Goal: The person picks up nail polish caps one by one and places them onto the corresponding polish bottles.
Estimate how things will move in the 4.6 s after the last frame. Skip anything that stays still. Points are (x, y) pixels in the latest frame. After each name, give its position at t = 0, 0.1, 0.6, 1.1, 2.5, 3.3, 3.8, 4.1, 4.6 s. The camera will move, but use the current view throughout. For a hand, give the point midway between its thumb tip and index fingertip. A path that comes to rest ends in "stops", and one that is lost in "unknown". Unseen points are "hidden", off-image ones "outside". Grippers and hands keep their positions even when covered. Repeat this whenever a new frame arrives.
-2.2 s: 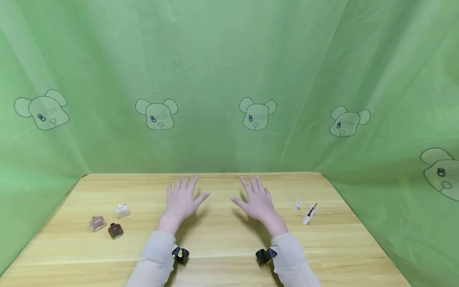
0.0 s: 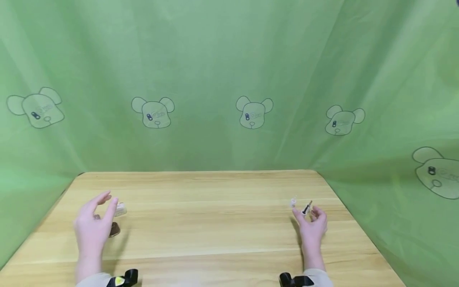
dark red nail polish bottle: (114, 230) (114, 230) (114, 230) (111, 228) (123, 220) (146, 211) (159, 208) (170, 209) (186, 210)
white cap with dark red brush: (303, 214) (303, 214) (303, 215) (303, 215) (301, 214) (291, 211) (278, 209) (269, 208) (258, 207)
left hand: (126, 195) (123, 196) (127, 208) (131, 221) (140, 219) (162, 209) (174, 206) (185, 207) (201, 208)
right hand: (315, 207) (314, 207) (312, 210) (312, 212) (310, 213) (300, 210) (288, 207) (278, 206) (268, 206)

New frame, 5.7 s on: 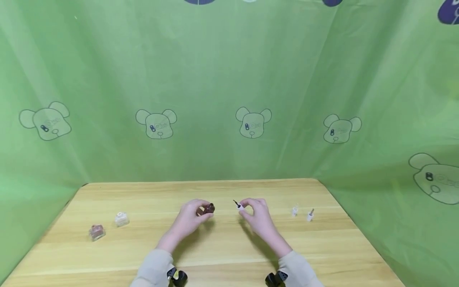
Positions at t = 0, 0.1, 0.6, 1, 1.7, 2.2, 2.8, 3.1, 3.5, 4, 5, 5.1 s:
dark red nail polish bottle: (209, 210) (211, 210) (215, 211) (216, 211) (217, 213) (219, 215) (223, 219) (223, 221) (225, 221) (225, 221) (230, 223) (229, 222)
white cap with dark red brush: (241, 208) (240, 208) (242, 206) (243, 204) (239, 208) (237, 209) (233, 215) (233, 218) (234, 219) (231, 210) (236, 212) (235, 212)
left hand: (224, 209) (226, 210) (230, 210) (231, 211) (232, 213) (234, 215) (238, 219) (239, 221) (241, 222) (241, 219) (244, 222) (244, 222)
right hand: (251, 207) (250, 207) (251, 206) (253, 204) (250, 207) (249, 209) (245, 214) (244, 218) (245, 217) (243, 205) (245, 208) (245, 204)

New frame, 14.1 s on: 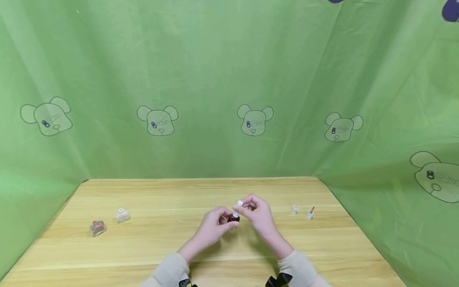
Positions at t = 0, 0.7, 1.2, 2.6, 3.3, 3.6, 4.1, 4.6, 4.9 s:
dark red nail polish bottle: (233, 220) (232, 217) (219, 204) (172, 190) (166, 193) (166, 192) (168, 190) stops
white cap with dark red brush: (237, 208) (236, 207) (222, 194) (173, 182) (165, 184) (164, 184) (167, 182) (170, 182) (171, 182)
left hand: (248, 220) (247, 217) (234, 203) (188, 188) (181, 190) (181, 189) (182, 187) stops
right hand: (248, 205) (247, 203) (255, 194) (329, 171) (346, 182) (339, 191) (333, 204) (328, 209) (327, 211)

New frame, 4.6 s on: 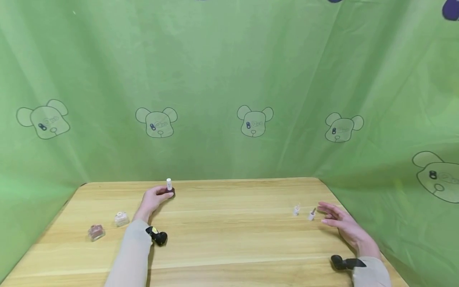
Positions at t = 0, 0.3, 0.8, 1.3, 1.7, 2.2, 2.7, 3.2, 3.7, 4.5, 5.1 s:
white cap with pink brush: (312, 216) (312, 216) (312, 216) (312, 215) (312, 215) (312, 216) (313, 216) (317, 215) (313, 208) (286, 208) (274, 214)
left hand: (184, 190) (185, 191) (185, 189) (180, 188) (176, 188) (174, 194) (177, 200) (171, 191) (156, 184) (116, 195) (109, 215)
right hand: (330, 210) (329, 212) (326, 213) (322, 213) (321, 214) (321, 214) (322, 214) (326, 212) (321, 205) (295, 207) (284, 213)

